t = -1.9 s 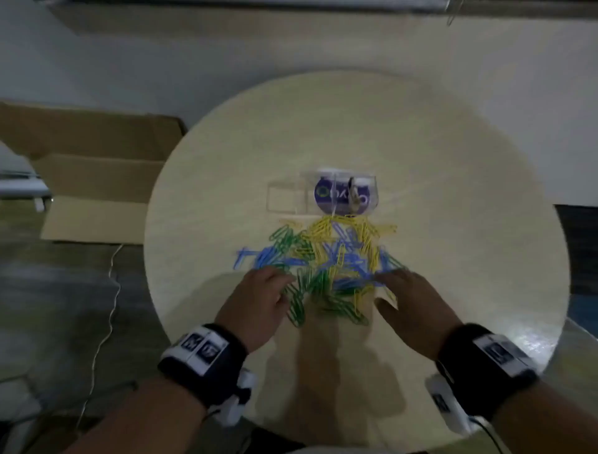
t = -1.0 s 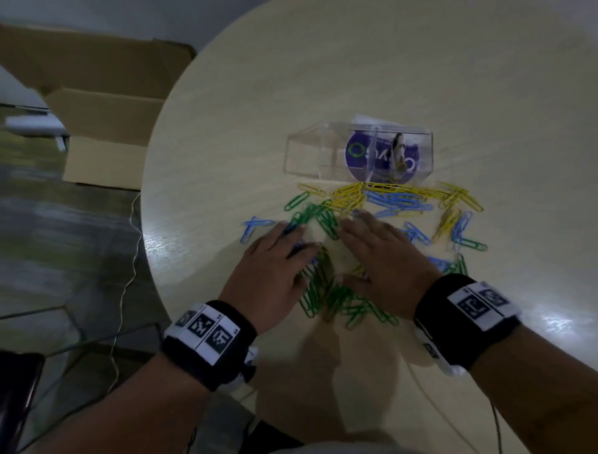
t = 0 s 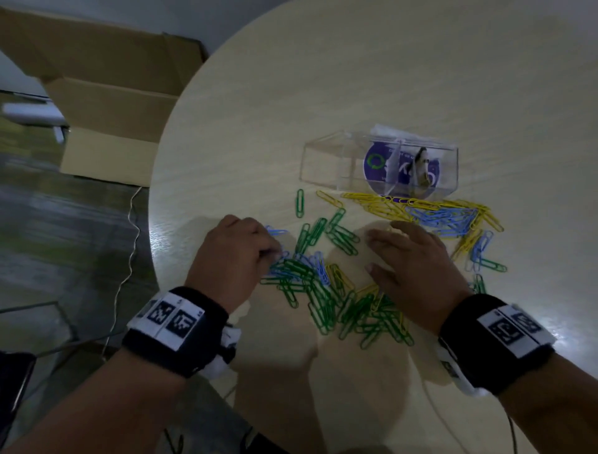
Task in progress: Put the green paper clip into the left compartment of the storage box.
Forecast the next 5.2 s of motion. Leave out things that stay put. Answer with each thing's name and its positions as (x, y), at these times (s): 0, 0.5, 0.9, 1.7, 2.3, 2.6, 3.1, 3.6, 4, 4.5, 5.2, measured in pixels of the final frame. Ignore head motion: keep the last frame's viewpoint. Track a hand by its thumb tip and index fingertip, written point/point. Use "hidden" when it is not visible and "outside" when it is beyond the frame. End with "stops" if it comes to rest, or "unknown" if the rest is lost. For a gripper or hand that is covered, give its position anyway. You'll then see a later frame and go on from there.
bunch of green paper clips: (343, 240) (357, 237) (360, 244) hidden hidden hidden hidden hidden hidden hidden hidden
green paper clip: (300, 203) (299, 205) (305, 229) hidden hidden hidden hidden hidden hidden hidden hidden
bunch of green paper clips: hidden (323, 228) (323, 228) (323, 228) (323, 228) (324, 228) (347, 242) (358, 251) (359, 261) (385, 243) hidden
bunch of green paper clips: hidden hidden hidden hidden (286, 301) (290, 303) (283, 307) (274, 292) (257, 301) (316, 205) hidden
left hand: (276, 254)/(277, 252) (290, 206)/(290, 211) (307, 235)/(302, 231) (362, 157)/(353, 153) (287, 306)/(271, 257) (280, 309)/(285, 293) (277, 319)/(283, 294) (265, 301)/(264, 300) (247, 304)/(254, 295) (322, 213)/(315, 213) (244, 215)/(255, 209)
right hand: (369, 266)/(370, 244) (359, 247)/(361, 235) (365, 252)/(361, 243) (399, 165)/(398, 161) (381, 308)/(391, 253) (361, 247)/(331, 230) (354, 257)/(345, 236) (372, 264)/(370, 256) (368, 269)/(363, 258) (388, 255)/(385, 242) (362, 227)/(353, 212)

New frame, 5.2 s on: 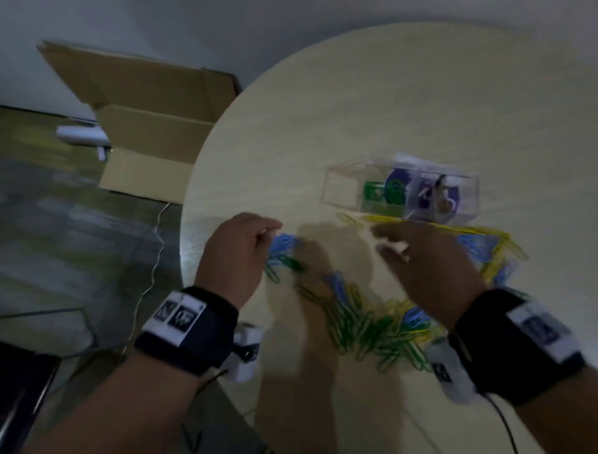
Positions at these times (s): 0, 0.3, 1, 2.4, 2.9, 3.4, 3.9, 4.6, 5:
bunch of green paper clips: hidden hidden hidden hidden hidden (382, 290) (406, 283) (376, 295) (380, 303)
green paper clip: hidden hidden hidden hidden (323, 299) (323, 299) (320, 277) (329, 322) (326, 316)
left hand: (269, 232)/(280, 227) (246, 301)/(258, 278) (245, 244)/(248, 243) (384, 177)/(371, 172) (323, 356)/(333, 311) (351, 351)/(368, 315) (303, 274)/(306, 264) (317, 320)/(327, 297) (310, 310)/(306, 308)
right hand: (382, 248)/(373, 234) (332, 364)/(329, 301) (331, 267)/(326, 269) (406, 184)/(408, 191) (376, 420)/(370, 348) (398, 331)/(395, 283) (423, 302)/(403, 278) (388, 316)/(377, 287) (389, 316)/(391, 306)

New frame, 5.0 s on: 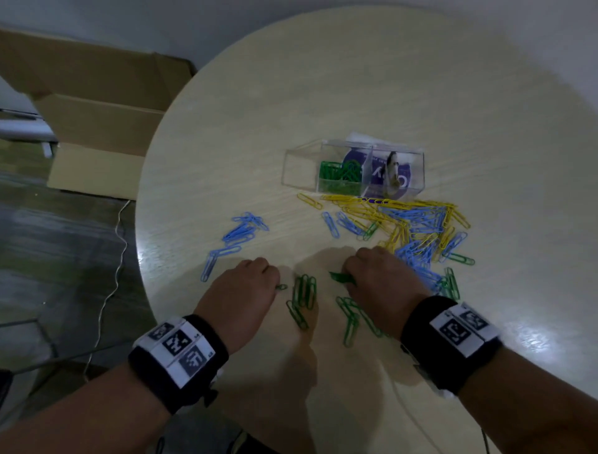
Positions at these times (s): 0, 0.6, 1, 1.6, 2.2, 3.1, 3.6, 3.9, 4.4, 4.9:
bunch of green paper clips: (342, 278) (371, 147) hidden hidden hidden hidden hidden hidden hidden hidden
bunch of green paper clips: (305, 290) (305, 290) (305, 290) (302, 290) (286, 277) (290, 299) (300, 304) (289, 269) hidden hidden
bunch of green paper clips: (363, 315) (363, 315) (363, 315) (363, 315) (363, 315) (372, 315) (345, 303) (371, 268) hidden hidden
left hand: (275, 291)/(271, 288) (341, 137)/(330, 154) (305, 280)/(318, 272) (270, 304)/(304, 292) (267, 295)/(292, 280) (277, 302)/(279, 292) (285, 311)/(289, 305) (288, 274)/(295, 264) (330, 141)/(331, 136) (322, 343)/(332, 327)
right hand: (350, 289)/(352, 279) (365, 159)/(373, 157) (406, 245)/(394, 234) (366, 262)/(357, 261) (379, 262)/(375, 254) (368, 334)/(376, 310) (363, 324)/(361, 315) (375, 280)/(368, 268) (372, 158)/(367, 156) (409, 324)/(414, 288)

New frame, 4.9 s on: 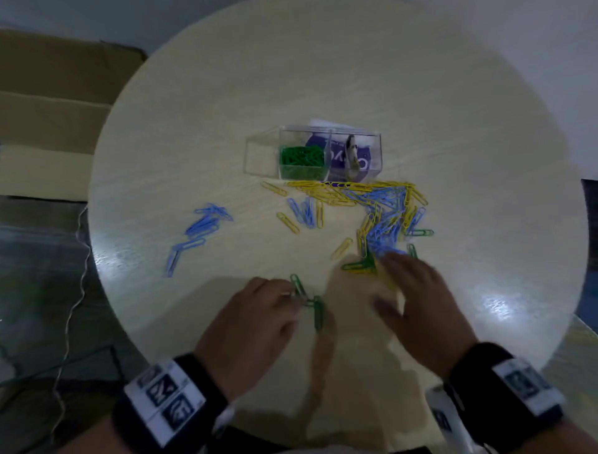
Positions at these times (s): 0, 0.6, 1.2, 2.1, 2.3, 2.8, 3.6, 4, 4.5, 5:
bunch of green paper clips: (410, 266) (410, 266) (404, 273) (400, 284) (403, 285) (420, 274) hidden hidden hidden hidden
bunch of green paper clips: (358, 265) (358, 265) (358, 265) (352, 281) (340, 276) (327, 243) hidden hidden hidden hidden
left hand: (292, 328)/(300, 311) (334, 279)/(348, 258) (275, 289)/(290, 270) (303, 269)/(307, 257) (293, 266)/(296, 260) (285, 249)/(282, 246) (265, 170)/(269, 169) (276, 306)/(292, 292) (266, 295)/(266, 293) (248, 243)/(249, 240)
right hand: (373, 300)/(377, 267) (437, 262)/(425, 245) (413, 270)/(419, 263) (415, 290)/(404, 274) (414, 291)/(408, 283) (428, 289)/(430, 283) (367, 185)/(369, 177) (423, 289)/(428, 274) (418, 288)/(422, 286) (328, 310)/(325, 305)

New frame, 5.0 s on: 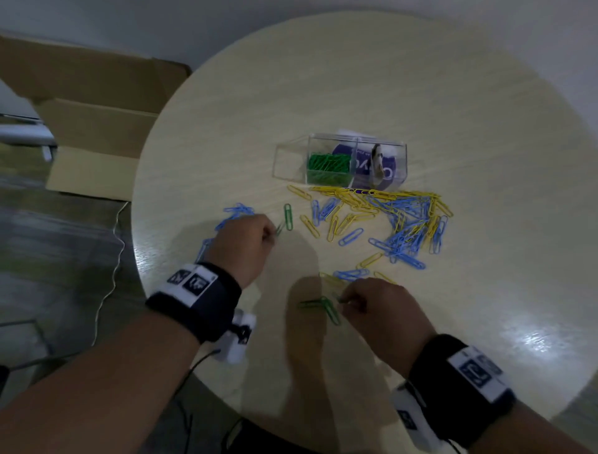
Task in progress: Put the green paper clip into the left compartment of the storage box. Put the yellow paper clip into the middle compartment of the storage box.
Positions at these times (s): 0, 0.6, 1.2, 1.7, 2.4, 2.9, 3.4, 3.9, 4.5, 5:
bunch of green paper clips: (323, 307) (324, 311) (365, 163) hidden hidden hidden hidden hidden hidden hidden
bunch of yellow paper clips: hidden hidden hidden hidden hidden hidden (312, 224) (303, 222) (307, 221) (344, 161)
bunch of yellow paper clips: hidden hidden hidden hidden hidden hidden (381, 222) (375, 216) (374, 219) (412, 195)
left hand: (272, 240)/(273, 238) (282, 218)/(271, 215) (313, 146)/(308, 154) (335, 220)/(342, 207) (327, 226)/(324, 201) (314, 218)/(336, 198) (310, 204)/(318, 194) (311, 206)/(309, 202) (291, 236)/(288, 232) (346, 167)/(336, 176)
right hand: (346, 311)/(343, 305) (336, 315)/(330, 312) (371, 169)/(370, 164) (410, 220)/(421, 194) (376, 243)/(380, 210) (370, 225)/(362, 203) (376, 233)/(379, 213) (378, 225)/(380, 217) (382, 222)/(378, 221) (413, 200)/(411, 199)

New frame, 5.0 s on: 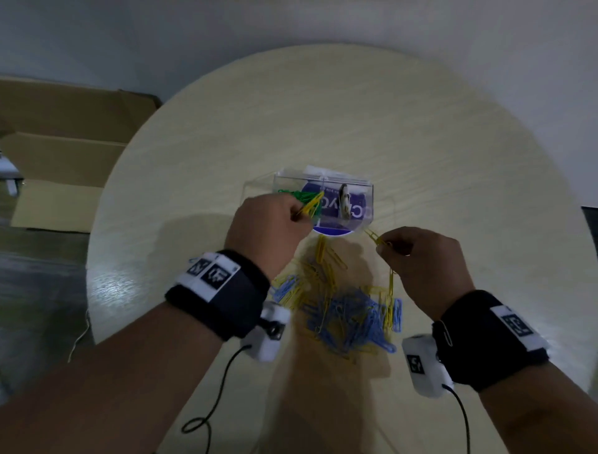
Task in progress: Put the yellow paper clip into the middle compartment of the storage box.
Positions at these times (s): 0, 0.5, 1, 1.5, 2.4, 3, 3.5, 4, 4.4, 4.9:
bunch of yellow paper clips: (311, 204) (330, 208) stops
bunch of yellow paper clips: (379, 242) (379, 200) (335, 202) hidden hidden hidden hidden hidden hidden hidden
yellow paper clip: hidden hidden hidden (261, 292) (239, 311) (276, 268) (285, 249) hidden hidden hidden
bunch of yellow paper clips: (320, 248) (320, 248) (320, 248) (320, 248) (329, 258) (355, 261) (377, 241) (356, 190) hidden hidden
left hand: (308, 219)/(300, 227) (297, 183)/(307, 183) (247, 241)/(258, 236) (250, 280)/(261, 271) (228, 316)/(230, 317) (266, 277)/(269, 274) (285, 253)/(282, 248) (310, 184)/(309, 175) (288, 300)/(297, 290) (267, 347)/(280, 324)
right hand: (381, 247)/(378, 246) (375, 196)/(376, 196) (340, 187)/(342, 186) (339, 266)/(342, 255) (338, 253)/(330, 251) (359, 269)/(359, 263) (374, 253)/(383, 249) (348, 199)/(359, 200) (369, 241)/(367, 236) (326, 387)/(331, 318)

